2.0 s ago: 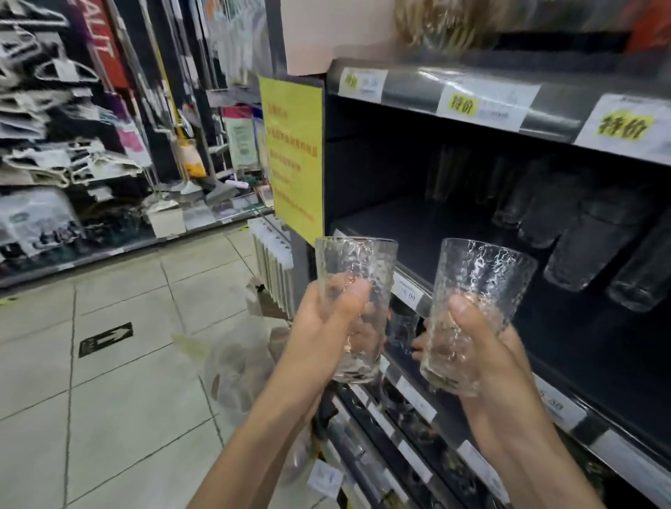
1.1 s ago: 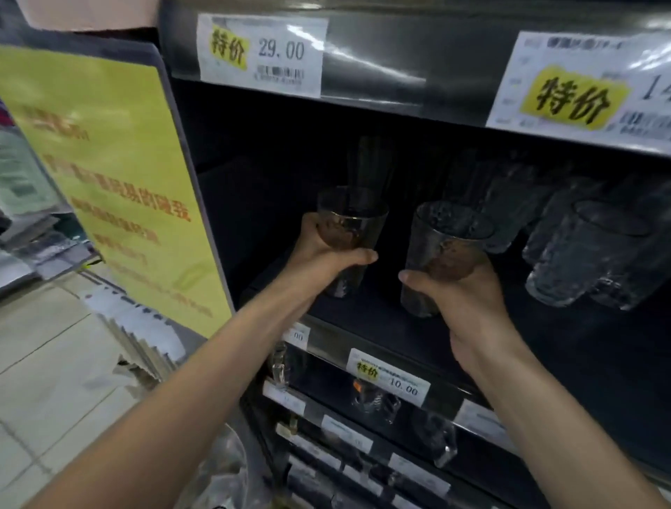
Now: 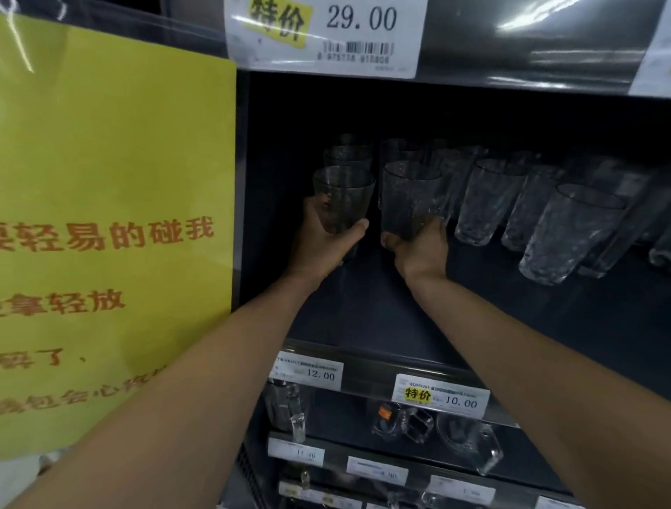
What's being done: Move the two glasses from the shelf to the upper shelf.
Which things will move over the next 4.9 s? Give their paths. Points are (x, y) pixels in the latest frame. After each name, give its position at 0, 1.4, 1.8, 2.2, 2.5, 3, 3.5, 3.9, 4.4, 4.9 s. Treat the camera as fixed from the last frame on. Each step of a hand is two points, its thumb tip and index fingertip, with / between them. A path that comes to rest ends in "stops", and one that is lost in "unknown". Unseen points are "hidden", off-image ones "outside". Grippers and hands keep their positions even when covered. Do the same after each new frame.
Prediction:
dimpled tapered glass: (409, 205) (401, 193) stops
left hand: (364, 223)/(334, 202) (354, 214)/(336, 198) (354, 216)/(346, 206) (354, 216)/(345, 209) (356, 238)/(340, 219) (359, 280)/(354, 263) outside outside outside outside
right hand: (382, 232)/(418, 216) (394, 219)/(415, 211) (395, 219)/(414, 213) (394, 220)/(411, 213) (399, 229)/(409, 226) (482, 310)/(479, 294) outside unknown

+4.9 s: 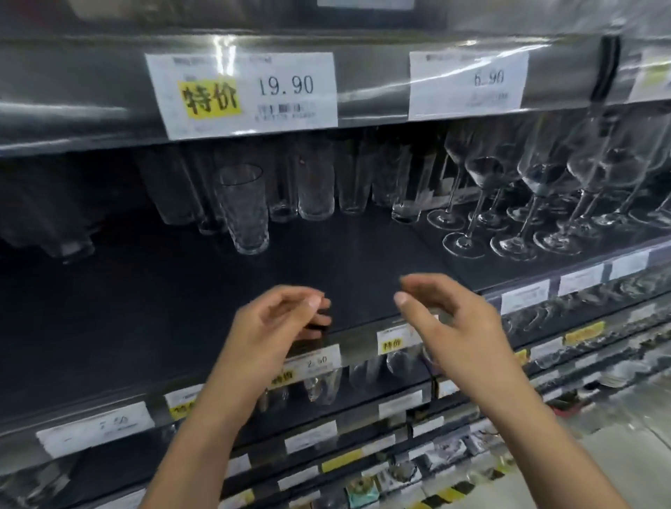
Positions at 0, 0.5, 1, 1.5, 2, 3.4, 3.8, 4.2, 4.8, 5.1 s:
diamond-patterned glass with dark rim: (244, 209) (244, 209) (243, 206) (262, 229) (254, 299) hidden outside outside outside outside
tall straight faceted glass: (413, 184) (413, 184) (415, 182) (412, 182) (407, 231) outside outside outside outside outside
left hand: (314, 301)/(326, 300) (291, 226)/(280, 229) (291, 206)/(230, 202) (300, 239)/(267, 221) (306, 266)/(261, 268) unknown
right hand: (398, 295)/(396, 281) (404, 220)/(420, 202) (400, 206)/(415, 197) (391, 196)/(407, 196) (386, 231)/(375, 236) outside outside outside outside outside

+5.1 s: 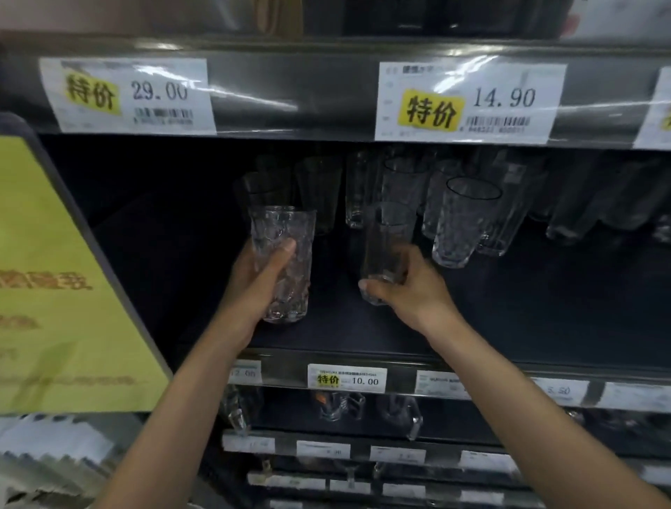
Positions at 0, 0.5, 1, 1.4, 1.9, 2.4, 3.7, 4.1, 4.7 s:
diamond-patterned glass with dark rim: (283, 263) (283, 270) (284, 270) (285, 271) (296, 277) (423, 284) (625, 259) (578, 226) (570, 211)
tall straight faceted glass: (386, 252) (365, 212) stops
left hand: (303, 236)/(296, 230) (302, 251)/(302, 236) (305, 247)/(298, 233) (305, 252)/(301, 234) (323, 266)/(309, 245) (456, 291)/(421, 252) (604, 286)/(572, 284) (572, 247)/(529, 246) (569, 235)/(527, 226)
right hand: (359, 278)/(385, 249) (352, 249)/(377, 233) (353, 242)/(378, 228) (351, 241)/(375, 227) (361, 253)/(385, 235) (501, 314)/(498, 301) (647, 319)/(611, 287) stops

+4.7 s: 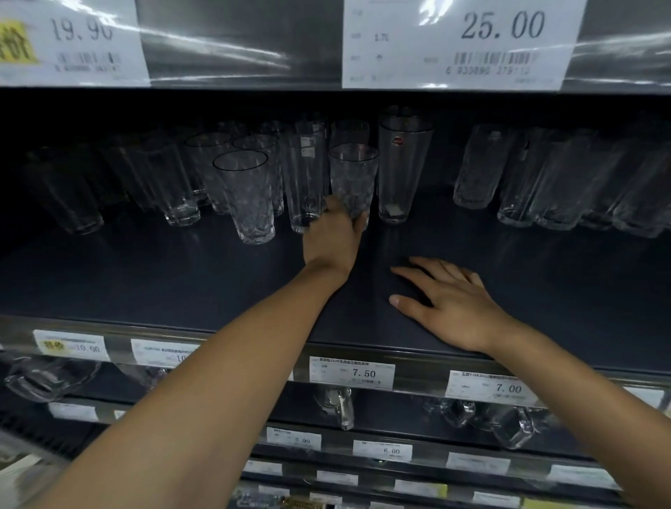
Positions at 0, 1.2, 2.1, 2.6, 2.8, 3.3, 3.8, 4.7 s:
left hand: (364, 211)/(331, 202) (337, 217)/(337, 218) (344, 218)/(342, 228) (311, 261)/(321, 263) (297, 273)/(313, 273) (503, 337)/(533, 351) outside outside/(667, 224)
right hand: (395, 296)/(390, 265) (392, 296)/(388, 266) (393, 295)/(389, 264) (405, 284)/(401, 271) (423, 302)/(422, 279) outside outside outside

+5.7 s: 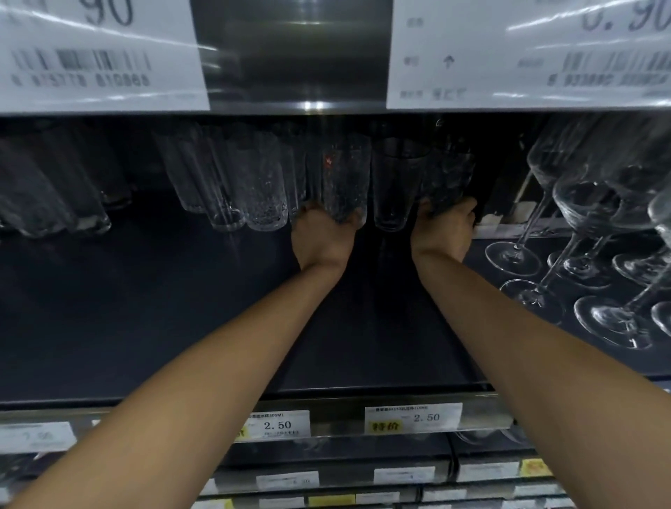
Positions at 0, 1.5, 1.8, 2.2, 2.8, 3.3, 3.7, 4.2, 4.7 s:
bark-textured glass: (345, 182) (344, 182) (348, 197) (351, 210) (338, 252) (321, 293) outside hidden hidden
honeycomb-patterned glass with dark rim: (446, 184) (455, 193) (458, 204) (457, 207) (465, 243) (467, 271) (357, 434) hidden hidden
left hand: (362, 206)/(321, 207) (366, 211)/(326, 205) (369, 233)/(332, 218) (382, 226)/(344, 202) (373, 268)/(354, 238) (362, 250)/(305, 253) outside unknown
right hand: (430, 200)/(458, 204) (441, 210)/(472, 209) (445, 222)/(474, 221) (422, 220)/(459, 212) (437, 244)/(442, 240) (461, 254)/(409, 265) (346, 460)/(265, 400) unknown

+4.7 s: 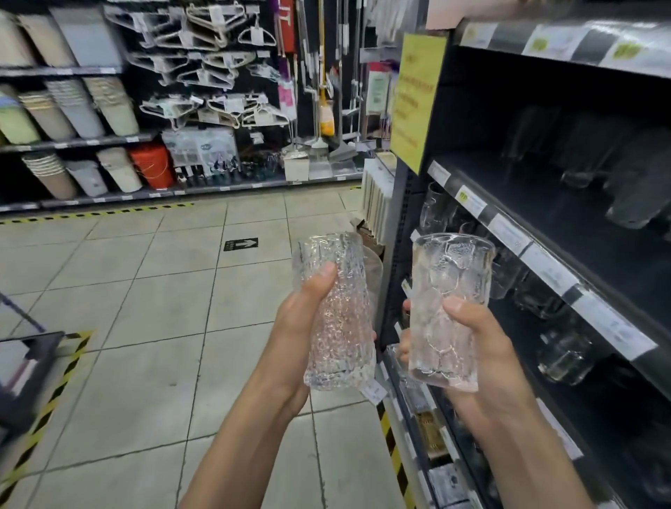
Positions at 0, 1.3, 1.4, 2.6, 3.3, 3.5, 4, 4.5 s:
bark-textured glass: (335, 311) (470, 161) (478, 160) (495, 144) stops
honeycomb-patterned glass with dark rim: (449, 311) (532, 193) (530, 191) (579, 179) (611, 173) stops
left hand: (335, 274)/(365, 276) (482, 131)/(493, 159) (488, 126)/(501, 159) (511, 132)/(522, 133) (509, 134)/(522, 134) stops
right hand: (433, 316)/(414, 286) (520, 177)/(530, 195) (517, 173)/(541, 190) (540, 181)/(587, 193) (573, 185)/(597, 198) (575, 186)/(604, 197) (581, 186)/(600, 196) (581, 185)/(598, 194)

